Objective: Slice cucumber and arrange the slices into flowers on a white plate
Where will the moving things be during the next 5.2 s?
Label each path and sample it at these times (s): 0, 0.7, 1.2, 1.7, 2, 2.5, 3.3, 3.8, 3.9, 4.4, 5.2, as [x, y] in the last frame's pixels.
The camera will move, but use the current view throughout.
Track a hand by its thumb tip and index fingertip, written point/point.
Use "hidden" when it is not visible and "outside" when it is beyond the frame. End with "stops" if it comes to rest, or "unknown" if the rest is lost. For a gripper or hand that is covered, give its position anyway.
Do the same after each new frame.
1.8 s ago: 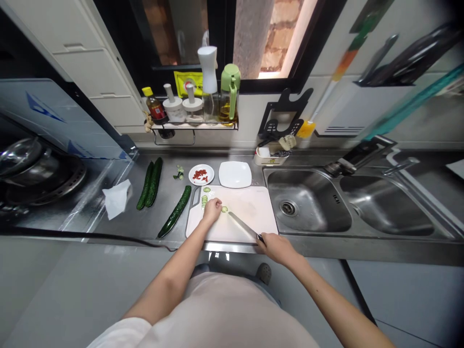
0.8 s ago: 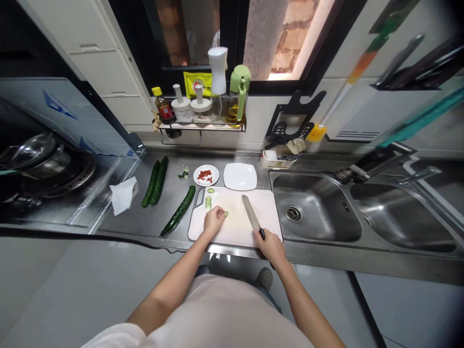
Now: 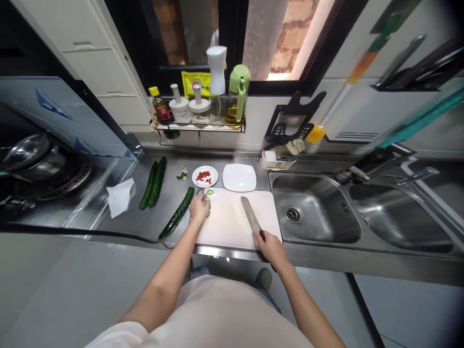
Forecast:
cleaver with black handle: [253, 219] [252, 219] [252, 219] [253, 219] [253, 219] [248, 226] [243, 232] stops
cucumber slice: [210, 191] [211, 192] [212, 192] [213, 195] [225, 206] [228, 211] stops
left hand: [207, 201]/[206, 196] [209, 193]/[212, 189] [210, 194]/[213, 191] [212, 194]/[212, 194] [224, 205]/[223, 205] [224, 210]/[224, 208] stops
right hand: [256, 232]/[260, 239] [257, 232]/[260, 239] [257, 232]/[260, 239] [257, 232]/[260, 239] [257, 232]/[260, 239] [254, 238]/[258, 244] [249, 244]/[254, 250] [249, 243]/[252, 247] stops

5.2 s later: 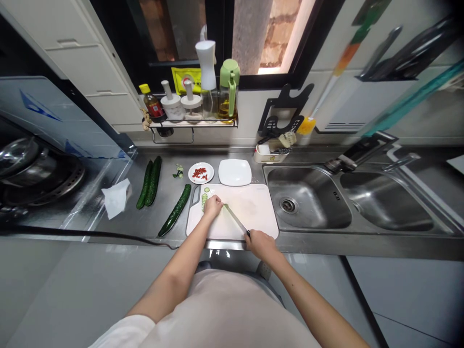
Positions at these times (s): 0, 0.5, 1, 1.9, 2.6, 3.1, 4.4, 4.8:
cleaver with black handle: [239, 222] [239, 223] [239, 222] [240, 220] [247, 226] [252, 220] [249, 216] [249, 216]
cucumber slice: [225, 206] [226, 206] [225, 206] [225, 205] [226, 207] [227, 205] [205, 212] [205, 213]
left hand: [222, 204]/[220, 202] [221, 204]/[220, 202] [221, 204]/[220, 202] [221, 204]/[220, 202] [221, 203]/[221, 203] [224, 206]/[224, 205] [201, 213]/[201, 211] [205, 195]/[204, 191]
right hand: [246, 234]/[250, 238] [246, 235]/[250, 239] [246, 235]/[250, 239] [249, 233]/[253, 234] [256, 238]/[260, 241] [257, 235]/[261, 241] [254, 229]/[259, 234] [254, 230]/[259, 235]

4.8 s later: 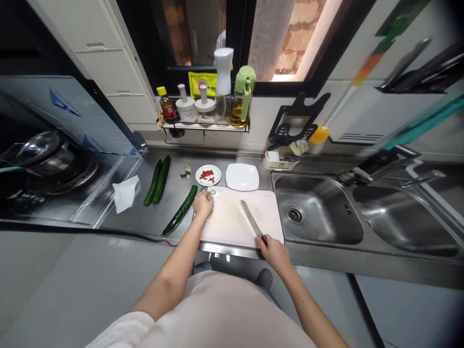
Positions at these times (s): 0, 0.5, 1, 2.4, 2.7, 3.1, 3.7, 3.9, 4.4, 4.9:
cucumber slice: [213, 192] [213, 192] [232, 207] stops
left hand: [210, 198]/[210, 194] [212, 192]/[212, 190] [229, 206]/[233, 208] [233, 210]/[234, 208] stops

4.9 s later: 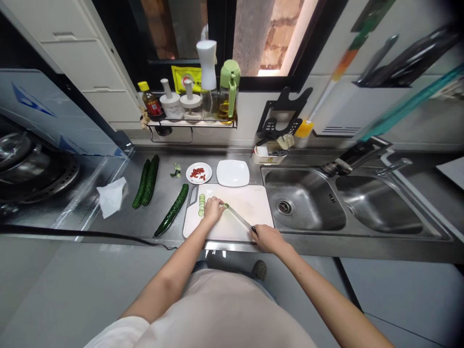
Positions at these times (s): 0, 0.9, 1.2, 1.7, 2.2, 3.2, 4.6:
cleaver with black handle: [242, 219] [241, 220] [241, 219] [241, 219] [242, 216] [251, 227] [245, 224]
cucumber slice: [225, 205] [225, 205] [225, 205] [226, 205] [226, 205] [226, 205] [201, 215]
left hand: [224, 207]/[223, 204] [223, 206]/[223, 204] [223, 206]/[223, 204] [224, 206]/[223, 204] [223, 206]/[223, 205] [224, 206]/[225, 204] [198, 216]/[198, 216]
right hand: [251, 231]/[255, 234] [251, 231]/[255, 233] [251, 231]/[255, 233] [252, 230]/[256, 232] [255, 226]/[260, 228] [257, 239]/[262, 242] [255, 238]/[260, 244]

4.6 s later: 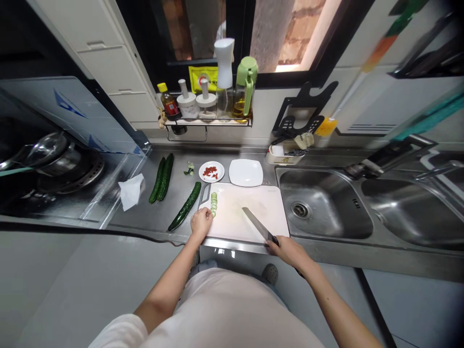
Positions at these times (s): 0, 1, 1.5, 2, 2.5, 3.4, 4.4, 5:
cleaver with black handle: [260, 225] [276, 213] [277, 209] [276, 204] stops
white square plate: [246, 172] [246, 172] [246, 172] [247, 173] [247, 173] [245, 198] [243, 207] [243, 208]
left hand: [210, 214]/[210, 214] [210, 215]/[211, 216] [215, 208]/[216, 206] [233, 185]/[230, 183] [232, 185]/[232, 184] [227, 213]/[225, 213] [224, 223]/[223, 223] [224, 222]/[223, 223]
right hand: [268, 240]/[273, 248] [276, 219]/[279, 226] [277, 211]/[284, 213] [262, 184]/[266, 183] [259, 183]/[265, 183] [259, 214]/[264, 214] [257, 223]/[262, 224] [257, 223]/[262, 224]

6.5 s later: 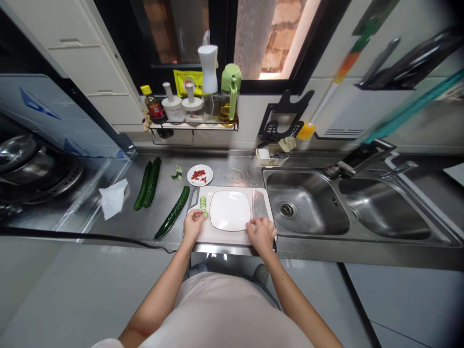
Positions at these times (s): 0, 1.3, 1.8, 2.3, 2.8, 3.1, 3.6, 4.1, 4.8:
cucumber slice: [205, 215] [229, 203] [228, 200] stops
left hand: [205, 213]/[203, 212] [229, 202]/[227, 209] [231, 204]/[227, 205] [232, 203]/[227, 202] [231, 203]/[228, 203] [230, 201]/[228, 201] stops
right hand: [249, 223]/[250, 223] [234, 207]/[230, 206] [234, 206]/[231, 205] [232, 204]/[232, 206] stops

